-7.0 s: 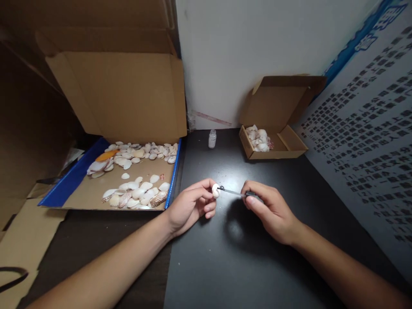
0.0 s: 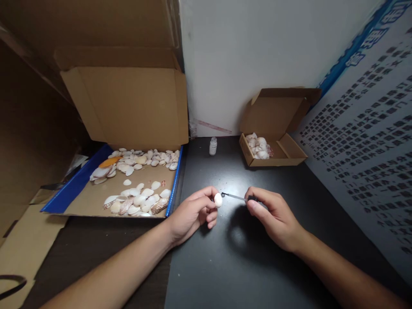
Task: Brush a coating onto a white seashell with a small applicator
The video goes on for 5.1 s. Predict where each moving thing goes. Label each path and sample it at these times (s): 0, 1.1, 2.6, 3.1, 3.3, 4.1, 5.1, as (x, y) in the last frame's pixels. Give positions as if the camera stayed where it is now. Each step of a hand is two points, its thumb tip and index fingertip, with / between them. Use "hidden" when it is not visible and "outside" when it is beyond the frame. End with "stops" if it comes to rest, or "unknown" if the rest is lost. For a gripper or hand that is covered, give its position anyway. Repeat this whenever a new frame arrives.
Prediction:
small white seashell: (218, 199) (220, 202) (222, 207) (223, 207) (223, 207) (220, 203) (218, 203)
small applicator brush with black cap: (244, 199) (241, 206) (248, 204) (249, 202) (245, 210) (247, 202) (244, 206)
left hand: (218, 206)/(217, 202) (221, 209)/(218, 204) (224, 212)/(221, 210) (224, 212)/(221, 211) (223, 212)/(221, 211) (221, 209)/(220, 207) (217, 208)/(218, 208)
right hand: (245, 204)/(253, 216) (245, 205)/(255, 218) (248, 204)/(259, 219) (248, 202)/(261, 216) (247, 207)/(261, 221) (249, 203)/(259, 218) (246, 208)/(256, 220)

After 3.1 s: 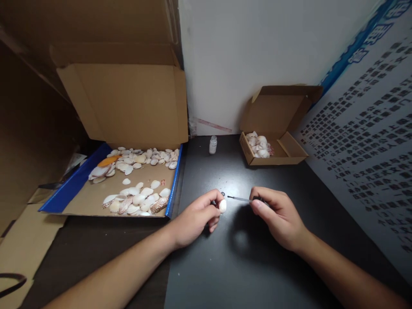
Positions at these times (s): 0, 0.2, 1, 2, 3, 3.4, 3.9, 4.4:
small applicator brush with black cap: (249, 201) (245, 209) (248, 201) (245, 205) (244, 208) (241, 208) (246, 204) (247, 203)
left hand: (224, 211)/(221, 210) (223, 211)/(221, 210) (221, 208)/(220, 206) (216, 207)/(217, 207) (216, 209)/(217, 208) (216, 207)/(218, 207) stops
right hand: (249, 201)/(261, 216) (247, 206)/(261, 220) (249, 202)/(259, 217) (246, 207)/(257, 220) (246, 208)/(257, 222) (245, 209)/(254, 220) (245, 203)/(259, 217) (248, 203)/(256, 216)

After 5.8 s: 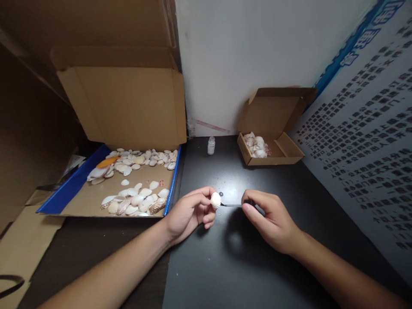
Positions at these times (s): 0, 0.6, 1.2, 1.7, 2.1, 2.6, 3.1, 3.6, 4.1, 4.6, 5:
small applicator brush with black cap: (241, 205) (244, 203) (242, 206) (243, 202) (241, 204) (240, 204) (244, 201) (239, 204) (245, 195) (242, 203) (241, 203)
left hand: (213, 204)/(215, 203) (214, 203)/(215, 202) (213, 202)/(215, 202) (215, 201)/(215, 200) (215, 198)/(214, 198) (215, 198)/(214, 198) (215, 200)/(214, 199) (219, 204)/(215, 200) (222, 206)/(217, 203) stops

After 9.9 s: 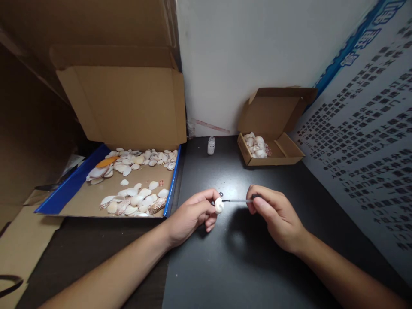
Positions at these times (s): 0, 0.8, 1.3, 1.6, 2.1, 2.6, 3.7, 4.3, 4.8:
small white seashell: (219, 205) (219, 204) (218, 201) (218, 201) (218, 201) (217, 199) (216, 196) (216, 196) (217, 200)
left hand: (219, 210)/(217, 208) (220, 210)/(218, 207) (217, 204)/(217, 203) (219, 206)/(217, 204) (221, 207)/(217, 205) (218, 203)/(217, 202) (218, 200)/(216, 200) (216, 200)/(215, 199) (216, 205)/(215, 202)

